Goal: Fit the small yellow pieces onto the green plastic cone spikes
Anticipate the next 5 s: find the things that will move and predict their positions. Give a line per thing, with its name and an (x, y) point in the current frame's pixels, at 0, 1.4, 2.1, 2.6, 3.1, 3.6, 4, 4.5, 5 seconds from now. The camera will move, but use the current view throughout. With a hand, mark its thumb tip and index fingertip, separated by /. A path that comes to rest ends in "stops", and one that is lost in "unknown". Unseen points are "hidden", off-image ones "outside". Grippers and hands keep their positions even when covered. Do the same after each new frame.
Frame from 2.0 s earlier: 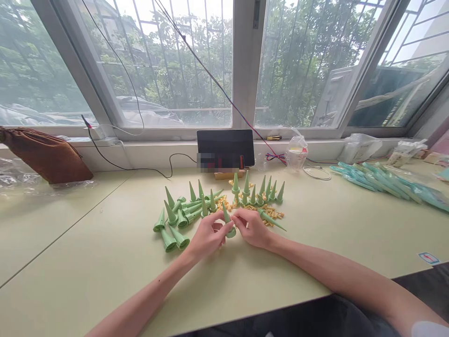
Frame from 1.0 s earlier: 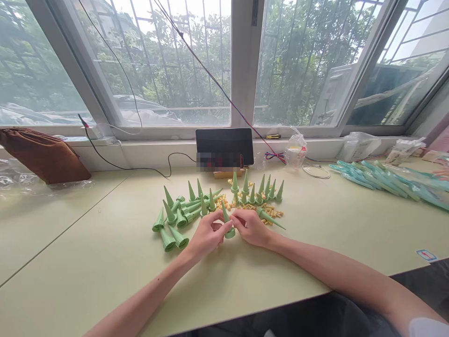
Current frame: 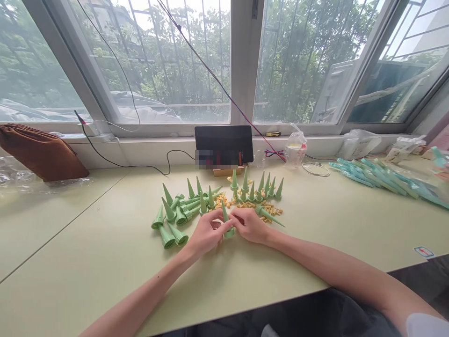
left hand: (234, 220)/(231, 224) (235, 224)/(227, 230) (233, 225)/(228, 231) (232, 225)/(227, 232) (233, 225)/(226, 233) (233, 225)/(227, 233) (234, 225)/(229, 233) stops

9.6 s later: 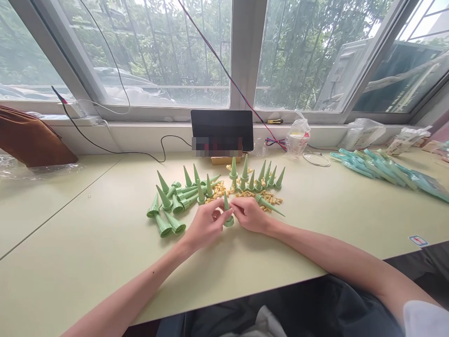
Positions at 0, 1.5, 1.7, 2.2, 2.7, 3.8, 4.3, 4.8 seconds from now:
left hand: (232, 210)/(228, 217) (229, 212)/(225, 219) (230, 211)/(226, 218) (230, 212)/(223, 220) (230, 216)/(225, 225) (230, 213)/(222, 221) (230, 213)/(222, 221) (230, 219)/(229, 224)
right hand: (231, 206)/(241, 215) (232, 205)/(240, 213) (232, 205)/(241, 214) (231, 207)/(239, 216) (233, 212)/(238, 218) (232, 209)/(240, 215) (233, 209)/(240, 216) (236, 214)/(241, 217)

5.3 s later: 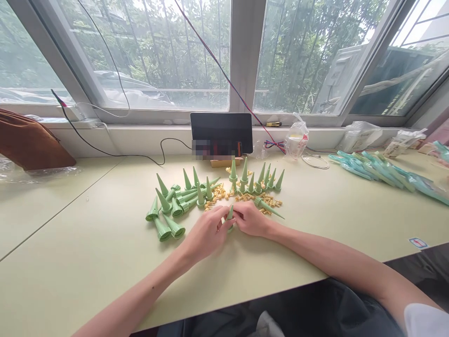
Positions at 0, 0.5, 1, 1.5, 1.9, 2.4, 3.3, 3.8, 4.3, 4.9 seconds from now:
left hand: (230, 220)/(224, 227) (233, 213)/(228, 219) (230, 217)/(225, 223) (232, 221)/(226, 227) (231, 219)/(232, 224) (233, 212)/(228, 217) (231, 212)/(227, 218) (230, 213)/(226, 221) (230, 215)/(229, 219) (232, 218)/(226, 226)

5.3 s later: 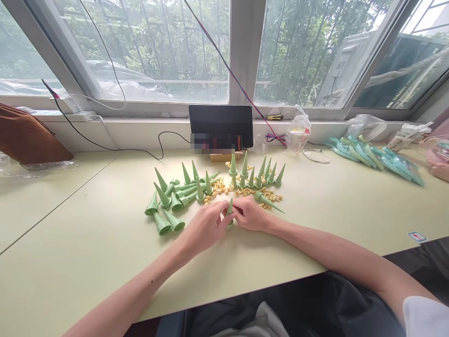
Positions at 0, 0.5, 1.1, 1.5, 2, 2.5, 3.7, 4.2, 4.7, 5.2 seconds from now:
left hand: (231, 216)/(224, 222) (231, 216)/(224, 222) (232, 217)/(229, 223) (228, 216)/(231, 221) (229, 209)/(225, 215) stops
right hand: (235, 211)/(239, 217) (235, 211)/(237, 218) (235, 212)/(240, 216) (238, 212)/(240, 214) (230, 201)/(238, 209) (230, 202)/(241, 210) (231, 205)/(241, 213) stops

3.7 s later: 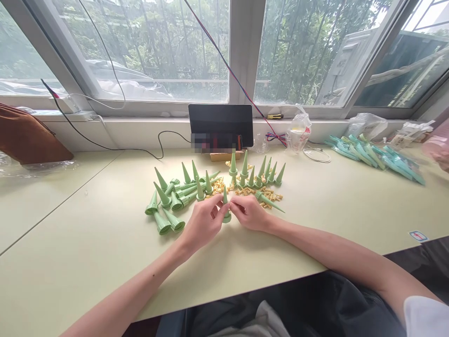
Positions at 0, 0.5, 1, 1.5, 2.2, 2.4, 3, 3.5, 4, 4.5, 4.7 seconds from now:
right hand: (231, 205)/(242, 212) (231, 206)/(242, 213) (231, 206)/(242, 213) (230, 207)/(240, 213) (230, 207)/(240, 213) (230, 208)/(240, 214) (231, 210)/(240, 214) (230, 208)/(239, 215) (229, 205)/(240, 214) (228, 202)/(232, 210) (229, 202)/(236, 211)

